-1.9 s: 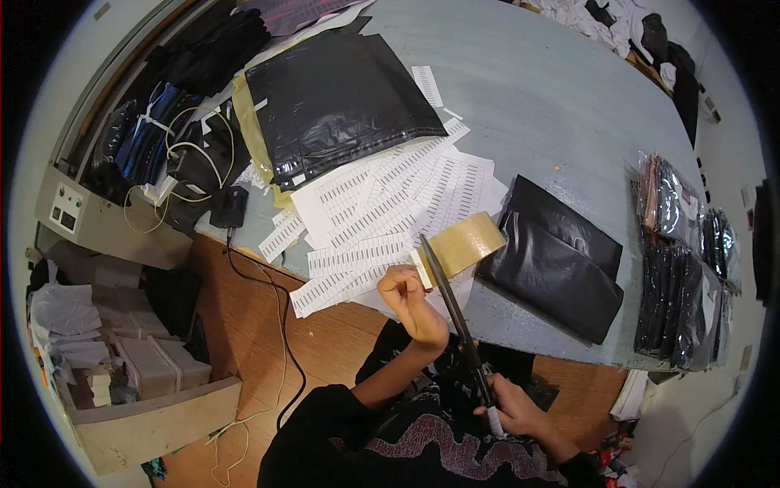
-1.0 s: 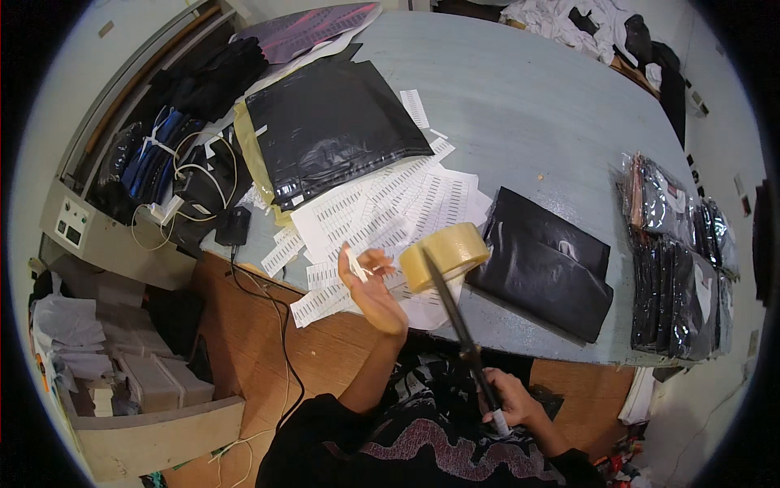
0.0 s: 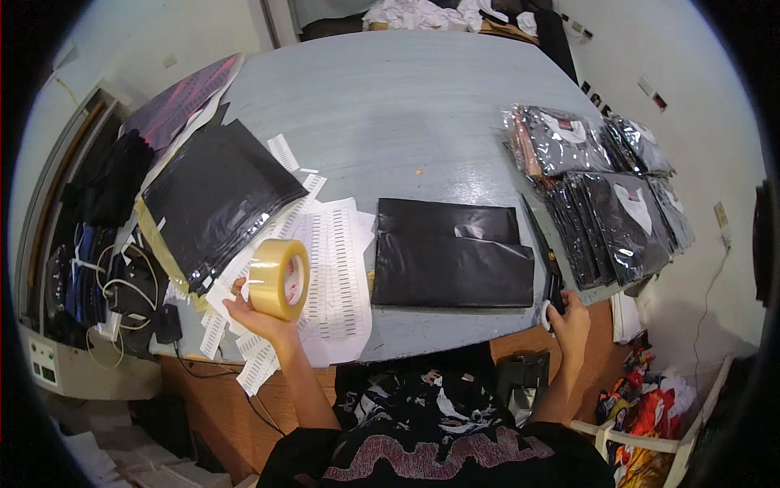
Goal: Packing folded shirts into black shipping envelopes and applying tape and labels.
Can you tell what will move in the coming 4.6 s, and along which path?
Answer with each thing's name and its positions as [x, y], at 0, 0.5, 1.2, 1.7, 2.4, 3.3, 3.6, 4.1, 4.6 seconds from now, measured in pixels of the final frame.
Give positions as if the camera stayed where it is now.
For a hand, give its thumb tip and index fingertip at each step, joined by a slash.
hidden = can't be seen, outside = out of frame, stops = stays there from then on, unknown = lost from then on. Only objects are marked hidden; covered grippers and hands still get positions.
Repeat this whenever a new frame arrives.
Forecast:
small white label on clear tape: [232, 290] [264, 301] [421, 207] [433, 216] [452, 230] [447, 225] [452, 227] [480, 226] [455, 237]
left hand: [222, 300]/[239, 274] [259, 318]/[248, 282] [416, 212]/[411, 208] [395, 201]/[393, 200] [439, 232]/[468, 250] [430, 230]/[461, 240] [434, 233]/[468, 246] [416, 219]/[468, 238] [435, 228]/[448, 241]
right hand: [552, 307]/[564, 295] [558, 259]/[560, 245] [506, 251]/[511, 244] [516, 246]/[513, 243] [501, 239]/[498, 233] [454, 242]/[458, 240] [456, 247]/[460, 243] [476, 242]/[479, 241] [470, 245]/[471, 241]

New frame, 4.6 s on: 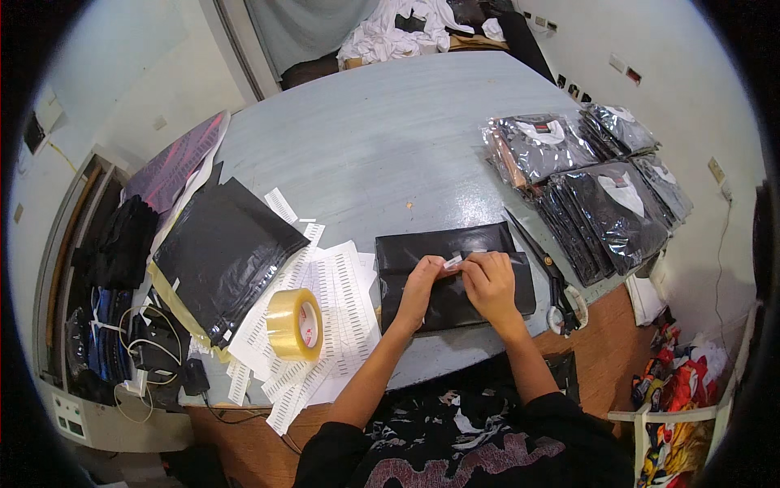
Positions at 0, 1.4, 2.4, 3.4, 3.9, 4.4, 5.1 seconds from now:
small white label on clear tape: [452, 262] [439, 266] [440, 269] [520, 226] [523, 194] [538, 202] [460, 247]
left hand: [432, 257]/[447, 267] [428, 263]/[433, 262] [426, 267]/[432, 265] [434, 271]/[425, 249] [423, 271]/[416, 260] [391, 259]/[387, 252] [468, 290]/[464, 263]
right hand: [467, 268]/[467, 264] [452, 275]/[463, 258] [464, 252]/[457, 264] [514, 240]/[524, 217] [509, 261]/[525, 204] [512, 255]/[541, 212] [474, 244]/[476, 240]

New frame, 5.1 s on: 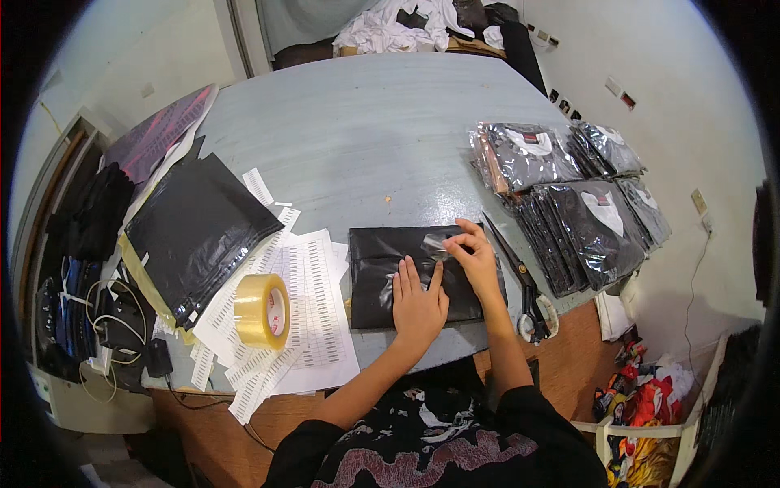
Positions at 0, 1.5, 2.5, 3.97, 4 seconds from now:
right hand: [449, 244]/[451, 240] [433, 256]/[444, 219] [433, 259]/[453, 213] [459, 244]/[465, 227] [461, 244]/[467, 228]

